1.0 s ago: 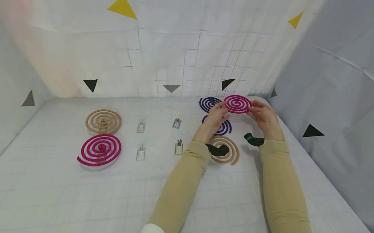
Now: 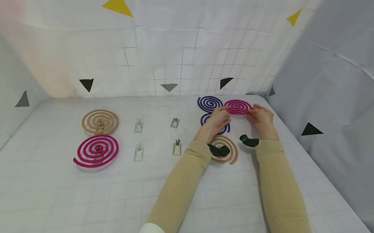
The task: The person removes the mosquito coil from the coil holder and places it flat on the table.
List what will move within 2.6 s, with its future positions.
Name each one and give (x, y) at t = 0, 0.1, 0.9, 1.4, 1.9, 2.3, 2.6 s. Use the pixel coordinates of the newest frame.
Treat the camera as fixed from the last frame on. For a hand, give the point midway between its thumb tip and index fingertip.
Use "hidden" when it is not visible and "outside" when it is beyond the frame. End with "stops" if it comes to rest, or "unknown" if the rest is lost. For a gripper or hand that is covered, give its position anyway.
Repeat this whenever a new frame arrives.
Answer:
left hand: (233, 111) (233, 111) (234, 112) (232, 111) (232, 110) (230, 109) (227, 103)
right hand: (256, 107) (255, 107) (252, 104) (251, 105) (252, 105) (253, 104) (254, 98)

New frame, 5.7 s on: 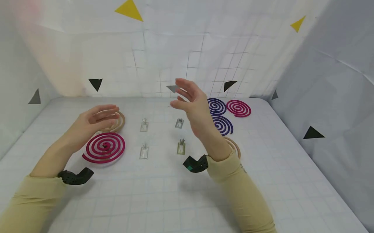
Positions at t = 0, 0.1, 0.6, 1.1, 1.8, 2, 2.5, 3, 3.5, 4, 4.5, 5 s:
pink mosquito coil: (105, 148) (105, 148) (105, 148) (105, 148) (105, 147) (105, 147) (105, 147) (105, 147) (106, 146) (106, 145) (106, 141) (109, 133)
left hand: (119, 114) (113, 114) (96, 121) (91, 130) (92, 136) (93, 137) (94, 138) (94, 139) (94, 139) (94, 139) (93, 135) (95, 128)
right hand: (177, 91) (168, 93) (136, 112) (125, 132) (122, 143) (122, 145) (123, 146) (123, 147) (123, 146) (123, 145) (124, 141) (129, 134)

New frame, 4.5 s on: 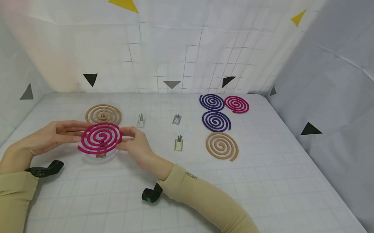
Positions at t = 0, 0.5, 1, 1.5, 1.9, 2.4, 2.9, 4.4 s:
pink mosquito coil: (101, 138) (105, 130) (113, 122) (117, 119) (121, 117) (129, 114) (142, 115) (185, 111)
left hand: (88, 132) (91, 125) (98, 118) (101, 116) (106, 113) (114, 111) (128, 114) (175, 108)
right hand: (120, 138) (125, 131) (134, 121) (139, 117) (142, 115) (149, 112) (162, 111) (206, 110)

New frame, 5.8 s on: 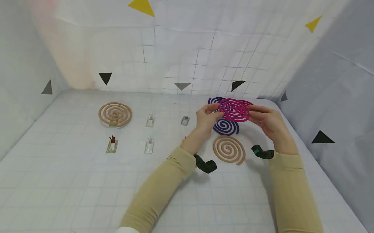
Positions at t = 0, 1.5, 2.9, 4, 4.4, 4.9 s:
pink mosquito coil: (234, 110) (253, 119) (254, 128) stops
left hand: (226, 109) (242, 117) (248, 128) stops
right hand: (253, 109) (274, 116) (274, 121) stops

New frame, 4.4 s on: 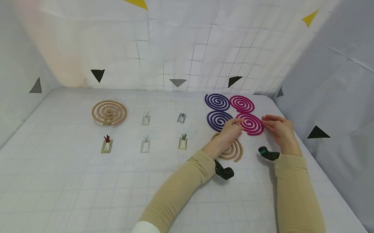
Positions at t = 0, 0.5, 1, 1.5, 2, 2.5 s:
left hand: (247, 125) (247, 125) (248, 125) (248, 126) (242, 113) (233, 107)
right hand: (268, 117) (268, 117) (268, 117) (269, 116) (266, 107) (254, 103)

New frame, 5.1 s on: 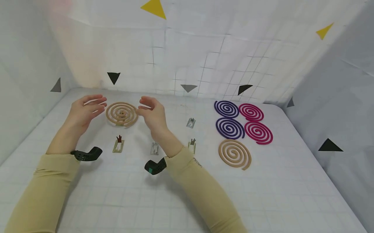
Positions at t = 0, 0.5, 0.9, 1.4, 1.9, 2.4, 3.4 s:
left hand: (107, 100) (108, 104) (110, 107) (112, 108) (114, 109) stops
right hand: (142, 104) (137, 115) (136, 122) (136, 122) (136, 122) (136, 121) (139, 120)

